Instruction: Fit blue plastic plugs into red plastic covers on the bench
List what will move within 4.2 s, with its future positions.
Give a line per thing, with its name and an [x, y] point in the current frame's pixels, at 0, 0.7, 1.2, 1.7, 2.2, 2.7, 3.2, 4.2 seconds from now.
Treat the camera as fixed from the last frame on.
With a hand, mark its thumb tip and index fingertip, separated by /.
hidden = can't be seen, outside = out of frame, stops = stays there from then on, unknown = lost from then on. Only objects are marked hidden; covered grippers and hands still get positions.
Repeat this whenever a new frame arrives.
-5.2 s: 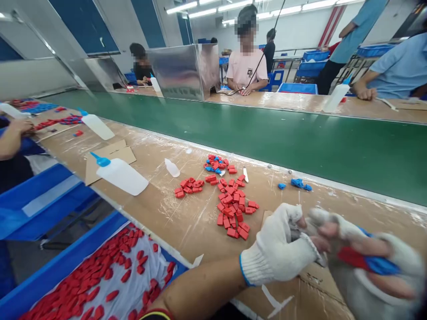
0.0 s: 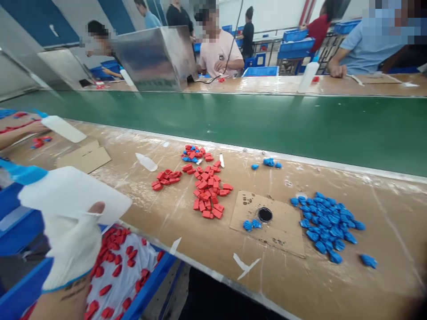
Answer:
white glue bottle with blue nozzle: [73, 196] [120, 180] stops
red plastic cover: hidden hidden hidden [203, 178] [229, 164] [225, 162] [226, 161] [252, 195]
blue plastic plug: hidden hidden hidden [308, 225] [264, 212] [261, 212] [267, 207] [288, 201]
left hand: [102, 198]/[71, 184] [129, 194]/[124, 191] unknown

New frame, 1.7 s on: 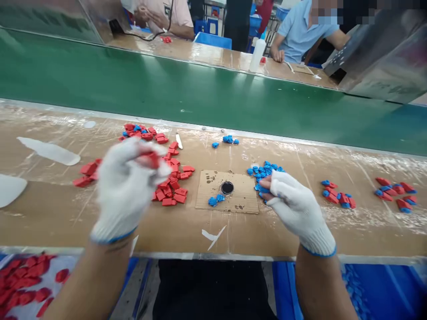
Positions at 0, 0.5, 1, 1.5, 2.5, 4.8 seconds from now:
red plastic cover: [151, 160] [187, 142] [182, 141] [183, 139] [214, 172] hidden
blue plastic plug: [262, 188] [227, 186] [224, 186] [229, 181] [247, 171] hidden
left hand: [163, 157]/[176, 149] [188, 150]/[186, 140] [186, 144]/[183, 141] [184, 142]/[185, 138] [218, 182]/[217, 173] [129, 132]/[127, 135]
right hand: [267, 194]/[264, 200] [234, 186]/[237, 194] [231, 186]/[235, 194] [235, 181]/[236, 187] [245, 176]/[252, 171] unknown

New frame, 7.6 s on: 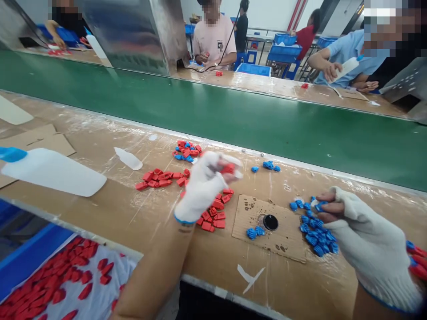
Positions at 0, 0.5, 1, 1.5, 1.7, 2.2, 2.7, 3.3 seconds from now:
red plastic cover: [228, 169] [243, 177] [245, 176] [245, 178] [245, 177] [246, 181] [269, 205] [279, 215]
blue plastic plug: [320, 206] [301, 216] [276, 224] [279, 219] [277, 214] [291, 210] [313, 215] [307, 221]
left hand: [231, 172]/[219, 165] [249, 175]/[249, 173] [252, 186]/[246, 177] [250, 187]/[246, 181] [250, 185]/[246, 181] [250, 191]/[247, 180] [281, 214]/[265, 201] [289, 225]/[270, 210]
right hand: [320, 212]/[320, 211] [300, 216]/[298, 217] [278, 222]/[290, 231] [278, 219]/[297, 227] [277, 212]/[292, 223] [289, 211]/[292, 212] [317, 217]/[304, 208] [310, 227]/[297, 215]

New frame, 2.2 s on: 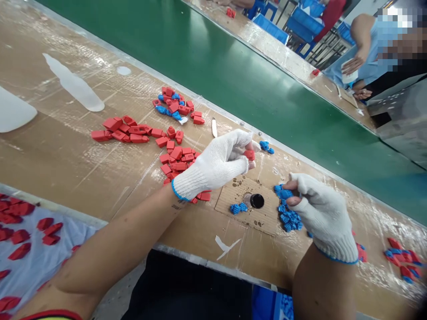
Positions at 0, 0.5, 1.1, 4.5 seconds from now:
red plastic cover: [250, 155] [274, 186] [283, 198] hidden
blue plastic plug: [286, 193] [315, 202] [315, 208] hidden
left hand: [251, 167]/[251, 154] [285, 197]/[269, 181] [293, 210]/[273, 191] unknown
right hand: [283, 194]/[285, 195] [322, 205]/[304, 193] [320, 215]/[303, 200] [311, 242]/[307, 239]

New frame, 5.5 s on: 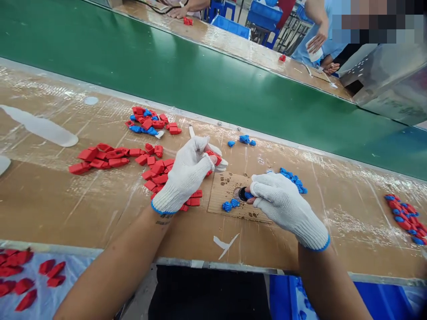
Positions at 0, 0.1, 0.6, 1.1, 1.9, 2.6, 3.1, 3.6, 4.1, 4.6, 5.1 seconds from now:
red plastic cover: [215, 158] [213, 157] [212, 152] [230, 164] [225, 161] [227, 163] [251, 189] [251, 190] [242, 193] [251, 197] [261, 212]
blue plastic plug: [248, 196] [249, 195] [253, 186] [263, 188] [251, 188] [266, 183] [277, 189] [269, 192] [262, 193] [268, 200] [285, 217]
left hand: [221, 156]/[212, 154] [219, 154]/[210, 153] [215, 152]/[210, 148] [236, 169]/[222, 165] [231, 164]/[218, 160] [234, 166]/[221, 164] [258, 196]/[238, 190] [254, 195]/[239, 191] [244, 201]/[231, 200] [250, 207]/[254, 189] [263, 221]/[257, 216]
right hand: [253, 192]/[261, 204] [252, 191]/[262, 203] [255, 182]/[267, 194] [263, 186]/[269, 197] [254, 184]/[267, 193] [265, 182]/[267, 187] [280, 189]/[274, 182] [270, 192]/[268, 190] [261, 194]/[261, 192] [264, 201]/[269, 201] [291, 245]/[255, 215]

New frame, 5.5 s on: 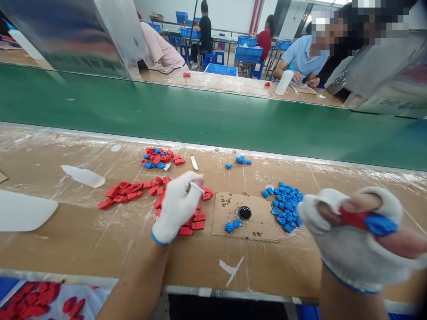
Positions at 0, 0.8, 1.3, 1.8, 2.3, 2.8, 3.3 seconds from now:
red plastic cover: [354, 219] [342, 234] [316, 212] [357, 223] [400, 227] stops
blue plastic plug: [381, 225] [356, 236] [323, 208] [354, 216] [397, 222] stops
red plastic cover: hidden hidden hidden hidden [196, 187] [197, 172] [197, 175]
blue plastic plug: hidden hidden hidden hidden [308, 213] [315, 215] [254, 209]
left hand: [204, 181]/[200, 195] [204, 193]/[206, 190] [204, 194]/[203, 189] [202, 196]/[200, 191] [194, 187]/[196, 182] [200, 176]/[200, 174] [200, 175]/[194, 169]
right hand: [404, 241]/[343, 216] [373, 226]/[345, 238] [340, 201]/[321, 216] [357, 221]/[360, 222] [308, 218]/[307, 220] [319, 221]/[318, 223] [257, 213]/[261, 227]

